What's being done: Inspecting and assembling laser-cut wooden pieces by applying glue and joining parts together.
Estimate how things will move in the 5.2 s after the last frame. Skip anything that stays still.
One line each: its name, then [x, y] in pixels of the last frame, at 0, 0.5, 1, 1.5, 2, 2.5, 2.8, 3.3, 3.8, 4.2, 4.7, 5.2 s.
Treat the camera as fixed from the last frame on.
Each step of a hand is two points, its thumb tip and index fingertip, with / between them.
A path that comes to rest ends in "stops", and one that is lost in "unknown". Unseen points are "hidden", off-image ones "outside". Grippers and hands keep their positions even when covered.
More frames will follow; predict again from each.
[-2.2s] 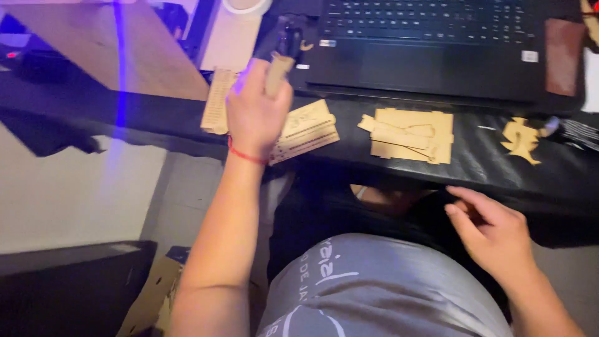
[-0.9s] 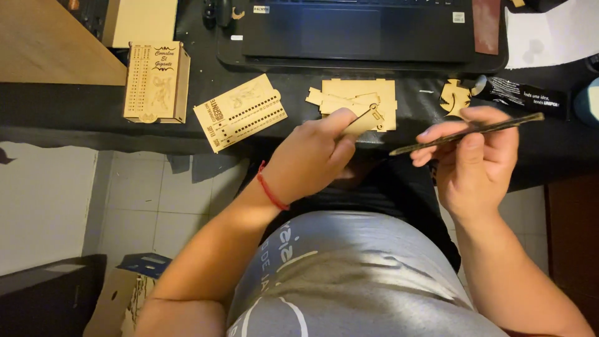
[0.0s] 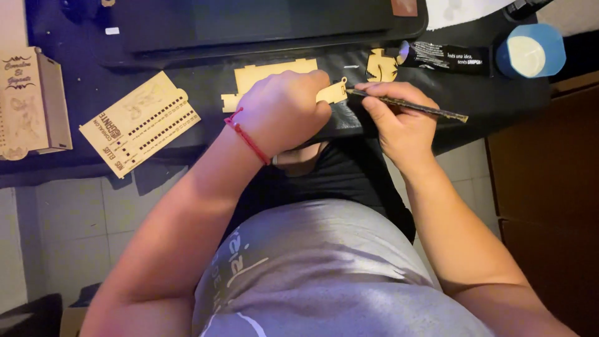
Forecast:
dark pencil: [408, 105] [398, 110] [405, 125] [414, 116] [427, 102] [428, 103] [430, 102] [422, 104] [408, 96] [404, 97] [446, 99] [441, 102]
wooden strip with ring tab: [316, 97] [316, 100] [317, 89] [165, 96] [147, 100] stops
wooden strip with ring tab: [287, 101] [287, 101] [287, 101] [287, 101] [287, 101] [287, 101] [287, 101] [314, 93] [316, 95] [314, 97] [314, 65] [232, 58]
notched wooden strip: [234, 102] [234, 102] [234, 102] [234, 102] [276, 95] [242, 87] stops
left hand: [321, 97]/[320, 94] [321, 104]/[320, 97] [312, 98]/[306, 91] [155, 100]/[174, 88] [273, 106]/[266, 93] [228, 58]/[231, 45] [259, 93]/[253, 77] [315, 106]/[315, 84] [324, 97]/[317, 86] [321, 100]/[314, 90] [309, 75]/[306, 65] [234, 69]/[232, 55]
right hand: [361, 96]/[369, 91] [354, 95]/[359, 94] [386, 115]/[376, 104] [390, 108]/[384, 98] [404, 94]/[396, 88] [407, 95]/[402, 88] [410, 94]/[405, 87] [386, 90]/[387, 89] [372, 87]/[371, 88] [368, 87]/[367, 89] [413, 90]/[413, 86] [407, 93]/[409, 89]

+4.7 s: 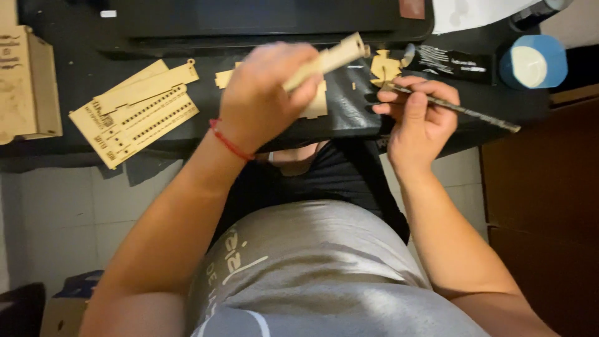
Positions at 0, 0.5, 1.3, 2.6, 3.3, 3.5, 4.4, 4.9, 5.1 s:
dark pencil: [451, 107] [446, 109] [449, 111] [398, 97] [434, 88] [456, 88] [428, 106] [358, 87] [359, 87]
wooden strip with ring tab: [147, 88] [147, 88] [147, 88] [142, 80] [166, 81] [204, 79] [245, 74] [210, 69] [223, 72]
wooden strip with ring tab: [320, 64] [236, 51] [247, 81] stops
left hand: [314, 73]/[312, 63] [238, 63]/[237, 48] [270, 114]/[268, 99] [127, 102]/[136, 56] [157, 93]/[156, 71] [201, 91]/[206, 69] [264, 88]/[267, 70] [232, 83]/[233, 68] [250, 89]/[241, 68]
right hand: [419, 96]/[418, 91] [412, 98]/[414, 94] [409, 96]/[409, 95] [410, 104]/[404, 93] [420, 93]/[417, 89] [428, 96]/[421, 88] [418, 105]/[413, 99] [370, 96]/[351, 82] [373, 96]/[351, 76]

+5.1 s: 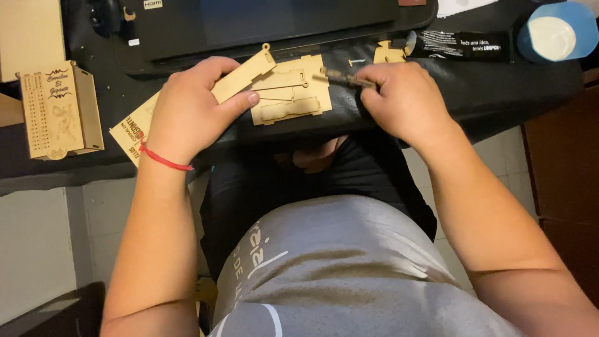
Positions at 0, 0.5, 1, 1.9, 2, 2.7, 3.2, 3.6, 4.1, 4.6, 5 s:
dark pencil: [360, 82] [424, 62] [417, 70] [412, 77] [412, 78] [416, 76] [417, 74] [420, 79] [416, 63] [420, 80] [418, 82]
wooden strip with ring tab: [233, 82] [324, 78] [325, 66] [326, 61] [327, 58] [304, 53] [357, 77] [352, 78] [293, 63] [217, 78] [259, 80]
left hand: [253, 95]/[244, 77] [334, 93]/[310, 81] [337, 79]/[313, 68] [340, 74]/[314, 64] [341, 72]/[316, 65] [321, 66]/[299, 69] [360, 82]/[328, 111] [356, 84]/[319, 106] [295, 67]/[267, 94] [233, 90]/[231, 72] [265, 94]/[252, 80]
right hand: [374, 89]/[352, 72] [400, 49]/[383, 59] [391, 58]/[378, 54] [396, 65]/[389, 69] [395, 67]/[388, 70] [397, 68]/[395, 71] [377, 75]/[400, 71] [392, 69]/[397, 73] [386, 60]/[399, 33] [400, 75]/[396, 58] [397, 75]/[392, 63]

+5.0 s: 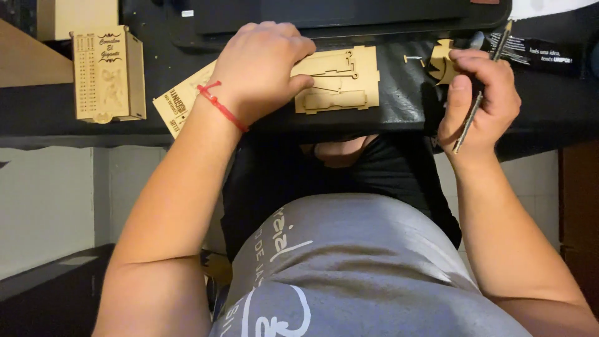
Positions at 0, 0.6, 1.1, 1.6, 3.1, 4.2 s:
dark pencil: [483, 87] [482, 88] [470, 120] [474, 106] [384, 102] [324, 80]
wooden strip with ring tab: [307, 66] [317, 58] [140, 34] [200, 71] [217, 69] [239, 77]
wooden strip with ring tab: [321, 75] [326, 72] [140, 33] [208, 74] [220, 72] hidden
notched wooden strip: [321, 85] [321, 85] [321, 85] [321, 85] [200, 68] hidden
left hand: [310, 81]/[298, 64] [298, 80]/[305, 65] [148, 57]/[155, 40] [205, 79]/[210, 64] [220, 87]/[218, 66] [238, 82]/[238, 61]
right hand: [462, 77]/[456, 63] [460, 78]/[455, 64] [461, 83]/[455, 65] [461, 84]/[457, 69] [357, 115]/[361, 96] [341, 82]/[352, 77]

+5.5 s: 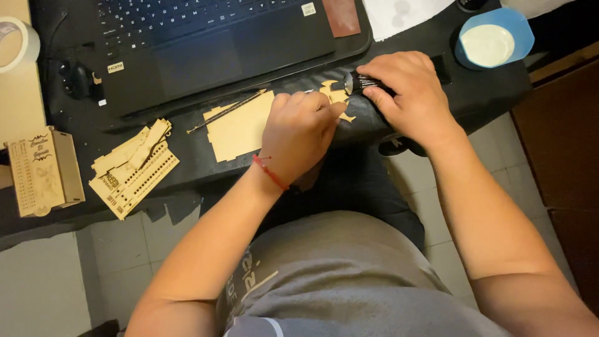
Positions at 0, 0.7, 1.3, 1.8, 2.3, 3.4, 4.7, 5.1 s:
small black glue cap: hidden hidden [346, 80] [340, 85] [325, 81] [305, 85] stops
left hand: [332, 110]/[332, 118] [356, 80]/[338, 85] [352, 89]/[335, 84] [341, 64]/[327, 114] [331, 67]/[316, 91] [65, 98]/[66, 76] [319, 119]/[310, 127] [318, 119]/[312, 129]
right hand: [368, 88]/[361, 72] [374, 84]/[369, 62] [371, 90]/[366, 66] [364, 92]/[365, 68] [363, 91]/[361, 71] [363, 90]/[361, 71] [364, 89]/[364, 81] [365, 89]/[369, 88]

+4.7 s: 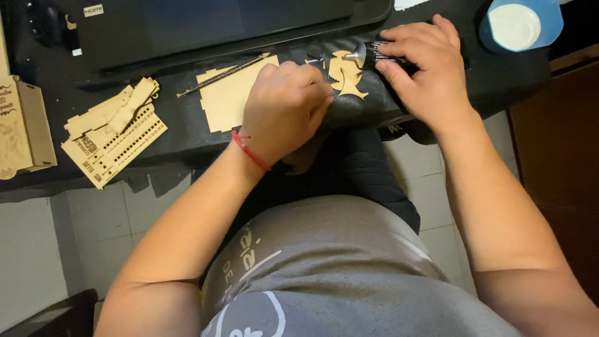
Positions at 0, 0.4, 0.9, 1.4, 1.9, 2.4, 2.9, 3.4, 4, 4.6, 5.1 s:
curved triangular wooden piece: [351, 89] [351, 89] [351, 89] [351, 89] [351, 89] [358, 76] [371, 84] [390, 102] [382, 125] [408, 124] [430, 123]
left hand: [329, 91]/[319, 99] [328, 91]/[321, 102] [332, 102]/[326, 98] [331, 102]/[325, 97] [332, 109]/[325, 94] [331, 104]/[329, 89] [328, 101]/[320, 97] [333, 101]/[331, 95] [348, 114]/[349, 123] [324, 110]/[327, 114] [346, 134]/[352, 126]
right hand: [380, 62]/[381, 53] [380, 63]/[385, 62] [380, 68]/[390, 60] [385, 61]/[390, 56] [355, 107]/[360, 85] [371, 80]/[365, 68] [392, 99]/[376, 93] [408, 114]/[403, 113] [386, 132]/[386, 121] [415, 131]/[416, 123] [433, 129]/[434, 123]

